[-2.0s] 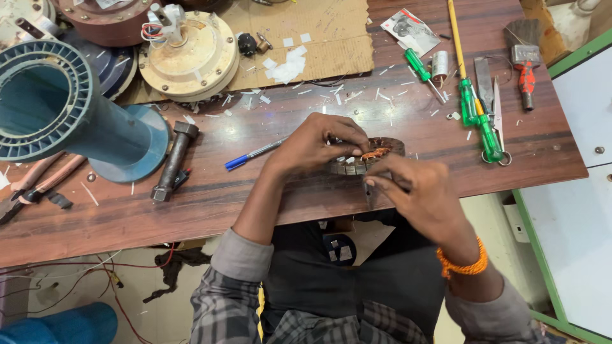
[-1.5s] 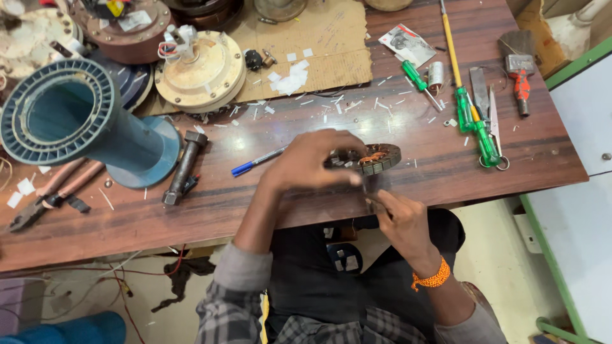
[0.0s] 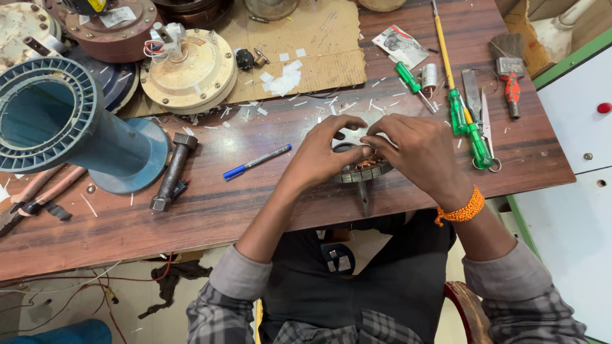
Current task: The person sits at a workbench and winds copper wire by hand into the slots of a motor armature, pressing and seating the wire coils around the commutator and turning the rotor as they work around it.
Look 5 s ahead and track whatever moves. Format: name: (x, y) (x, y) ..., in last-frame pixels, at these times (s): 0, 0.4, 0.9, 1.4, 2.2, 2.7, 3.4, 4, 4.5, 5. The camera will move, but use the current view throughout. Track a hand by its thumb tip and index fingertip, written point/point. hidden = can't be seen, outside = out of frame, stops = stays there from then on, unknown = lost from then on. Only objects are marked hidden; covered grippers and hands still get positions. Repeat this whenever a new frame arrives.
left hand: (368, 152)/(361, 125) (351, 164)/(360, 153) (364, 194)/(359, 159) (355, 184)/(361, 156) (354, 187)/(348, 161) (365, 149)/(366, 140) (357, 183)/(360, 159) (351, 176)/(355, 154) (367, 186)/(354, 157) (367, 153)/(369, 143)
right hand: (364, 141)/(377, 136) (363, 180)/(373, 169) (371, 200)/(372, 192) (397, 177)/(398, 170) (363, 138)/(366, 131) (367, 137)/(376, 130) (364, 195)/(367, 191) (397, 175)/(399, 166) (372, 141)/(375, 135) (369, 142)/(378, 135)

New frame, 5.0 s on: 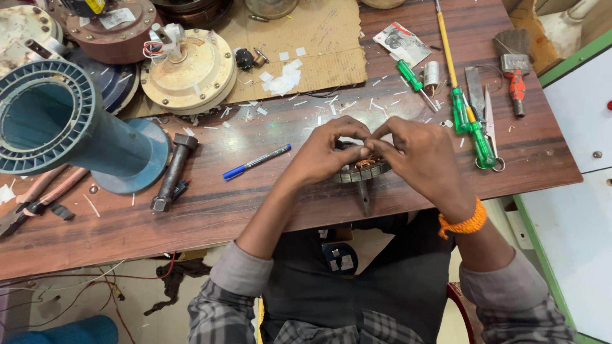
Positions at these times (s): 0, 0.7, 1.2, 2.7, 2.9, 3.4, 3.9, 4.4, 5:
left hand: (368, 153)/(370, 142) (355, 194)/(355, 157) (349, 178)/(357, 150) (354, 160)/(363, 151) (351, 186)/(352, 155) (346, 176)/(352, 152) (356, 191)/(349, 154) (364, 154)/(369, 145) (350, 158)/(361, 148)
right hand: (369, 141)/(379, 135) (360, 201)/(362, 191) (402, 181)/(404, 174) (354, 194)/(364, 189) (355, 198)/(361, 195) (394, 186)/(391, 179) (369, 146)/(374, 140) (363, 151)/(375, 142) (347, 203)/(350, 197)

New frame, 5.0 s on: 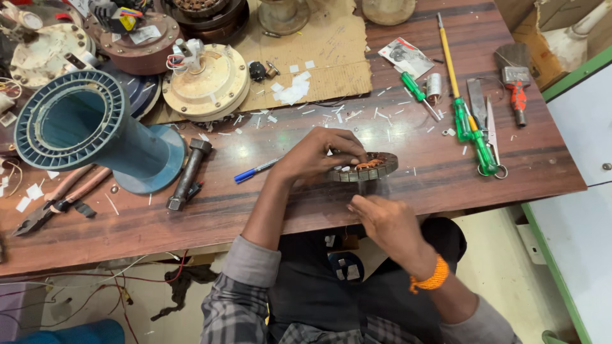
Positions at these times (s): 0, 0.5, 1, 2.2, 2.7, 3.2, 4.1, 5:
left hand: (356, 165)/(367, 155) (356, 184)/(359, 158) (358, 185)/(357, 160) (361, 169)/(370, 156) (354, 199)/(358, 161) (348, 183)/(354, 157) (368, 161)/(358, 118) (353, 196)/(358, 162)
right hand: (353, 209)/(356, 203) (390, 200)/(390, 193) (381, 162)/(381, 157) (369, 184)/(374, 175) (373, 201)/(373, 195) (392, 189)/(394, 182) (364, 142)/(367, 134) (373, 204)/(370, 196)

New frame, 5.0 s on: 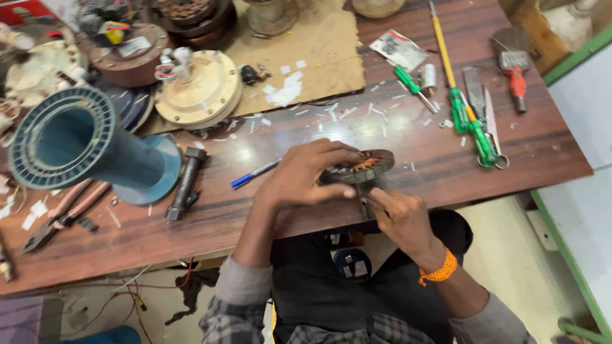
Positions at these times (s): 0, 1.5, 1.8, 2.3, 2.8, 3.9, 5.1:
left hand: (351, 195)/(355, 160) (371, 153)/(370, 146) (356, 169)/(362, 157) (360, 194)/(356, 162) (351, 183)/(358, 157) (358, 169)/(366, 158) (350, 182)/(351, 158)
right hand: (374, 201)/(371, 193) (368, 136)/(378, 129) (366, 189)/(373, 178) (376, 200)/(377, 196) (389, 177)/(392, 170) (368, 172)/(377, 161) (384, 177)/(385, 171)

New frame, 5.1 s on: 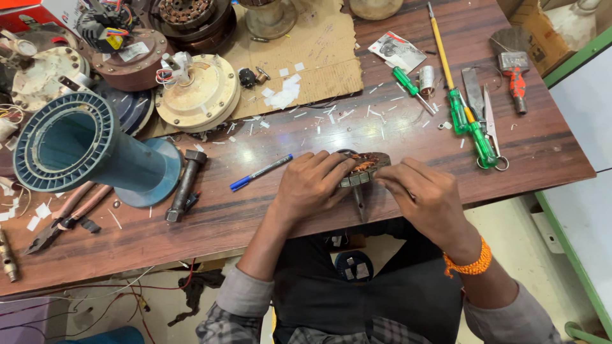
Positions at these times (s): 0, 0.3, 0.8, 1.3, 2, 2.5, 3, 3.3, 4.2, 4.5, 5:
left hand: (349, 185)/(350, 160) (356, 191)/(351, 165) (371, 158)/(379, 150) (353, 168)/(362, 157) (342, 184)/(353, 159) (346, 188)/(349, 159) (362, 192)/(357, 162) (368, 155)/(363, 136) (347, 165)/(359, 155) (347, 167)/(356, 157) (353, 185)/(349, 159)
right hand: (382, 179)/(383, 173) (368, 155)/(368, 149) (362, 143)/(377, 135) (358, 195)/(370, 190) (388, 191)/(393, 185) (375, 171)/(375, 165) (365, 150)/(368, 143) (366, 142)/(372, 133) (352, 194)/(359, 189) (363, 200)/(365, 195) (393, 198)/(394, 192)

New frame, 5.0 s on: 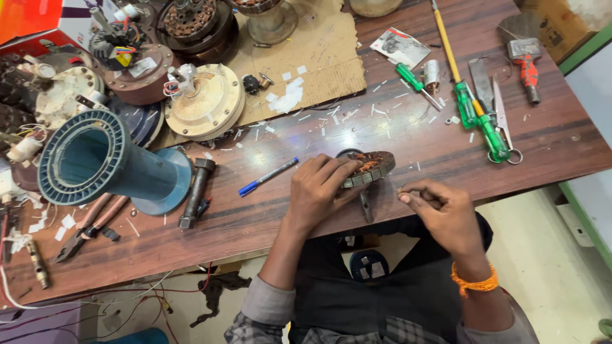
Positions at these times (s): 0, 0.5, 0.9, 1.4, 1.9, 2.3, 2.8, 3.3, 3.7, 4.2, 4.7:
left hand: (361, 184)/(356, 160) (365, 184)/(358, 161) (371, 184)/(362, 161) (363, 152)/(349, 121) (363, 163)/(369, 156) (362, 163)/(368, 156) (369, 189)/(365, 160) (359, 189)/(357, 166) (367, 202)/(358, 169) (367, 162)/(372, 151) (364, 168)/(371, 157)
right hand: (403, 196)/(404, 190) (381, 170)/(383, 163) (380, 154)/(385, 149) (364, 144)/(375, 138) (367, 172)/(378, 163) (369, 194)/(377, 193) (399, 191)/(403, 191) (383, 168)/(387, 162) (368, 149)/(370, 143) (374, 152)/(382, 149) (371, 185)/(382, 176)

